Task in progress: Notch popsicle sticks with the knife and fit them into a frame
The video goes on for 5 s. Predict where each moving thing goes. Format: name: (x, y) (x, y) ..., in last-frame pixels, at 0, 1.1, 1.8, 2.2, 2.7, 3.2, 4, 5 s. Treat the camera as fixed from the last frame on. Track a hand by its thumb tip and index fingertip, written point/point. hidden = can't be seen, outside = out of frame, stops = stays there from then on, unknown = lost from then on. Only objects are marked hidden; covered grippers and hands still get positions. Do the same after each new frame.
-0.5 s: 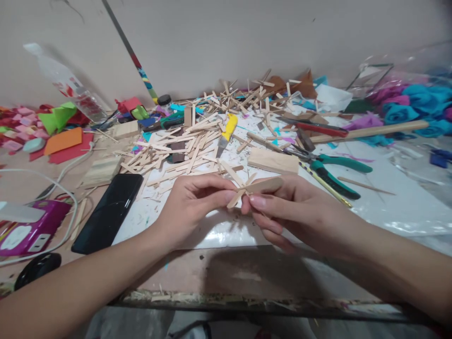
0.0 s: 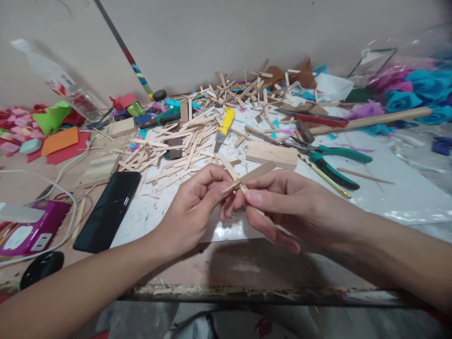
crossed popsicle stick frame: (240, 182) (237, 182) (231, 175) (236, 183) (237, 187) (216, 156) (234, 173) (222, 167)
notched popsicle stick: (248, 195) (244, 197) (247, 201) (251, 204) (251, 206) (255, 206) (320, 140) (305, 172)
left hand: (235, 183)/(231, 194) (232, 185)/(232, 195) (224, 181)/(221, 186) (228, 187)/(232, 193) (232, 191)/(228, 200) (214, 161)/(212, 169) (229, 179)/(227, 184) (218, 165)/(217, 182)
right hand: (241, 192)/(234, 214) (237, 198)/(240, 223) (239, 209)/(237, 221) (242, 203)/(236, 225) (240, 213)/(229, 224) (247, 210)/(242, 232) (259, 176)/(259, 171) (240, 182)/(244, 194)

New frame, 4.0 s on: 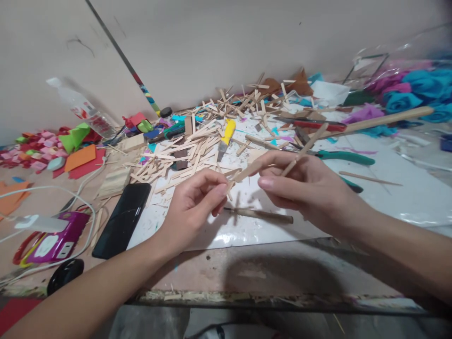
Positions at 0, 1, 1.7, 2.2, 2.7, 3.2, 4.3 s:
crossed popsicle stick frame: (233, 182) (222, 176) (219, 167) (222, 170) stops
notched popsicle stick: (304, 151) (296, 178) (305, 189) (300, 189) (301, 185) (302, 186) (292, 185)
left hand: (229, 187)/(228, 192) (218, 175)/(218, 190) (214, 168)/(203, 174) (219, 171)/(207, 173) (220, 171)/(213, 174) (221, 172)/(212, 176) (220, 174)/(215, 177)
right hand: (254, 183)/(256, 179) (238, 190)/(245, 201) (248, 192)/(264, 215) (245, 195)/(267, 218) (246, 194)/(268, 216) (248, 199)/(270, 216) (245, 199)/(270, 215)

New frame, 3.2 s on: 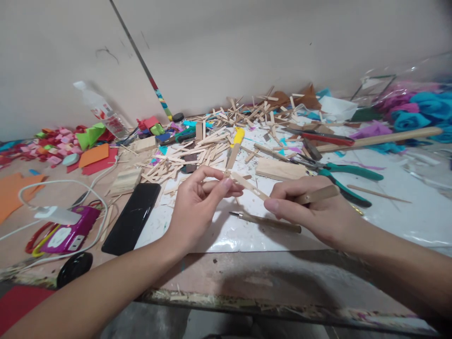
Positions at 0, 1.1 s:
notched popsicle stick: (314, 196) (304, 195)

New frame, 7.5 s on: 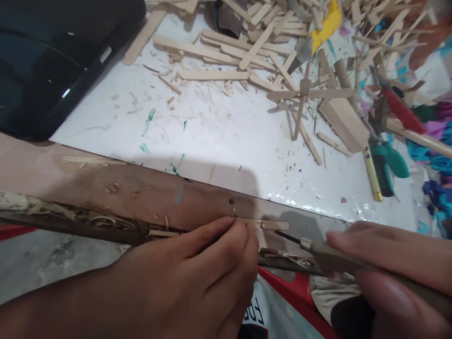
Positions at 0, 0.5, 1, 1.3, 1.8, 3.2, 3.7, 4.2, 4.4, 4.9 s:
wooden-handled carving knife: hidden hidden (335, 212) (326, 199) (323, 196) hidden hidden (332, 180) (320, 180) (322, 176)
left hand: (248, 309)/(254, 259) (248, 287)/(256, 256) (245, 290)/(256, 256) (246, 289)/(255, 255) (247, 293)/(256, 259) (237, 291)/(252, 256) (239, 302)/(256, 257) (239, 302)/(256, 257) (239, 304)/(256, 259) (238, 306)/(255, 258)

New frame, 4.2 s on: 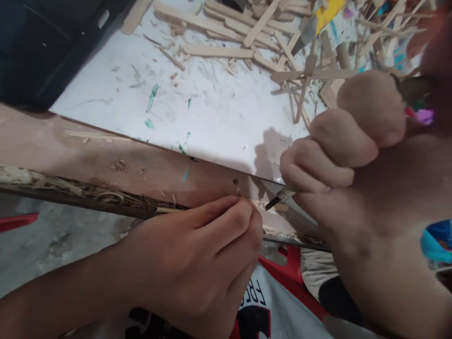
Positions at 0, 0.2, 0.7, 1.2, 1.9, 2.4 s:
wooden-handled carving knife: (339, 147) (325, 152) (324, 153) (326, 153) (298, 135) (292, 136)
left hand: (245, 269)/(260, 232) (245, 271)/(259, 234) (244, 273)/(258, 233) (246, 270)/(261, 230) (243, 241)/(253, 226) unknown

